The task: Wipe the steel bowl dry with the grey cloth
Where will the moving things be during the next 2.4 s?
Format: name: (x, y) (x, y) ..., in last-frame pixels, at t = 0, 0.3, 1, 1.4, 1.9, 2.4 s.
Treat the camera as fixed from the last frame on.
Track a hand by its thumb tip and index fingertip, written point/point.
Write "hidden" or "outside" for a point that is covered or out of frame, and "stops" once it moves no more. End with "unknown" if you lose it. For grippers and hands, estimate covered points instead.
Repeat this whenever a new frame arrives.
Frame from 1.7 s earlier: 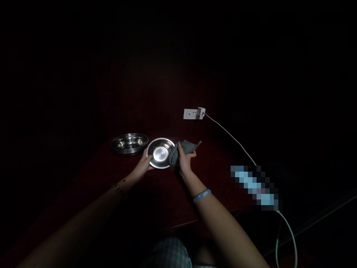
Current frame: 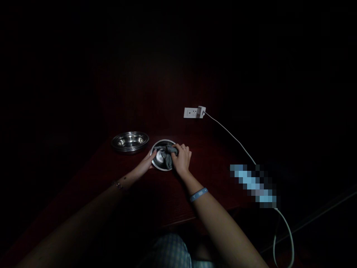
grey cloth: (169, 154) (167, 155) (158, 156) (157, 156) (162, 154) (166, 150)
right hand: (174, 152)/(171, 148) (168, 152)/(168, 149) (152, 164)/(156, 150) (157, 162)/(156, 152) (163, 157)/(162, 155) (170, 153)/(169, 145)

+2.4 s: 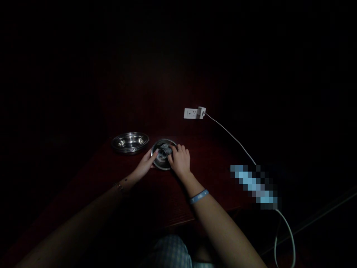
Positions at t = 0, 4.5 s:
left hand: (160, 149)/(160, 146) (150, 144)/(154, 143)

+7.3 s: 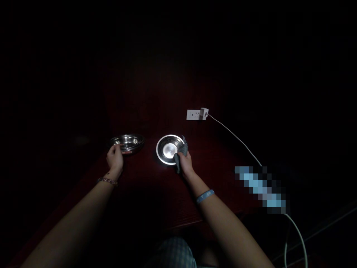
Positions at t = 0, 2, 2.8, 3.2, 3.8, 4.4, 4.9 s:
small steel bowl: (171, 150) (162, 149) (166, 152) (169, 154) (167, 152) stops
grey cloth: (181, 155) (171, 157) (173, 156) (178, 154) stops
left hand: (118, 144)/(123, 145) (163, 155)/(161, 150) (162, 158)/(161, 147) (162, 161)/(163, 150) (168, 159)/(165, 147) (164, 160)/(162, 148) (167, 160)/(166, 149)
right hand: (178, 152)/(178, 146) (170, 152)/(170, 146) (170, 152)/(173, 149) (177, 150)/(177, 147) stops

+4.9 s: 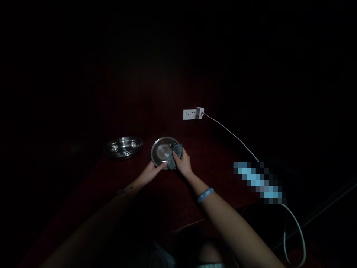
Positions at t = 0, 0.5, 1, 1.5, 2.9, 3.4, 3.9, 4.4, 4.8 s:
small steel bowl: (165, 153) (167, 154) (167, 155) (172, 157) (167, 147) stops
grey cloth: (175, 155) (175, 156) (175, 157) (180, 160) (175, 151) stops
left hand: (166, 162)/(163, 151) (164, 163)/(163, 151) (164, 164)/(165, 152) (166, 159)/(168, 156) (162, 149)/(162, 146) (160, 150)/(160, 148) (162, 151)/(158, 145) (165, 152)/(163, 146) (167, 153)/(165, 146)
right hand: (173, 152)/(174, 149) (173, 153)/(174, 152) (173, 153)/(174, 153) (177, 156)/(177, 159) (172, 150)/(171, 145) stops

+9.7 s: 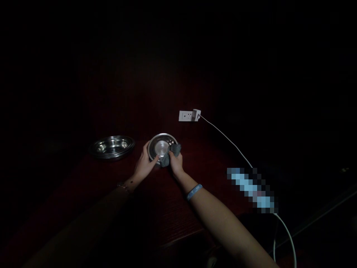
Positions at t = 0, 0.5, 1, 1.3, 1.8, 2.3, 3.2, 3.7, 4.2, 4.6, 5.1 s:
left hand: (159, 155)/(151, 143) (159, 164)/(167, 151) (155, 162)/(164, 151) (157, 160)/(164, 160) (165, 160)/(168, 162) (163, 154)/(167, 160) (155, 148)/(163, 149) (153, 147)/(160, 149) (150, 146)/(157, 145) (152, 147)/(158, 148) (152, 148)/(160, 148)

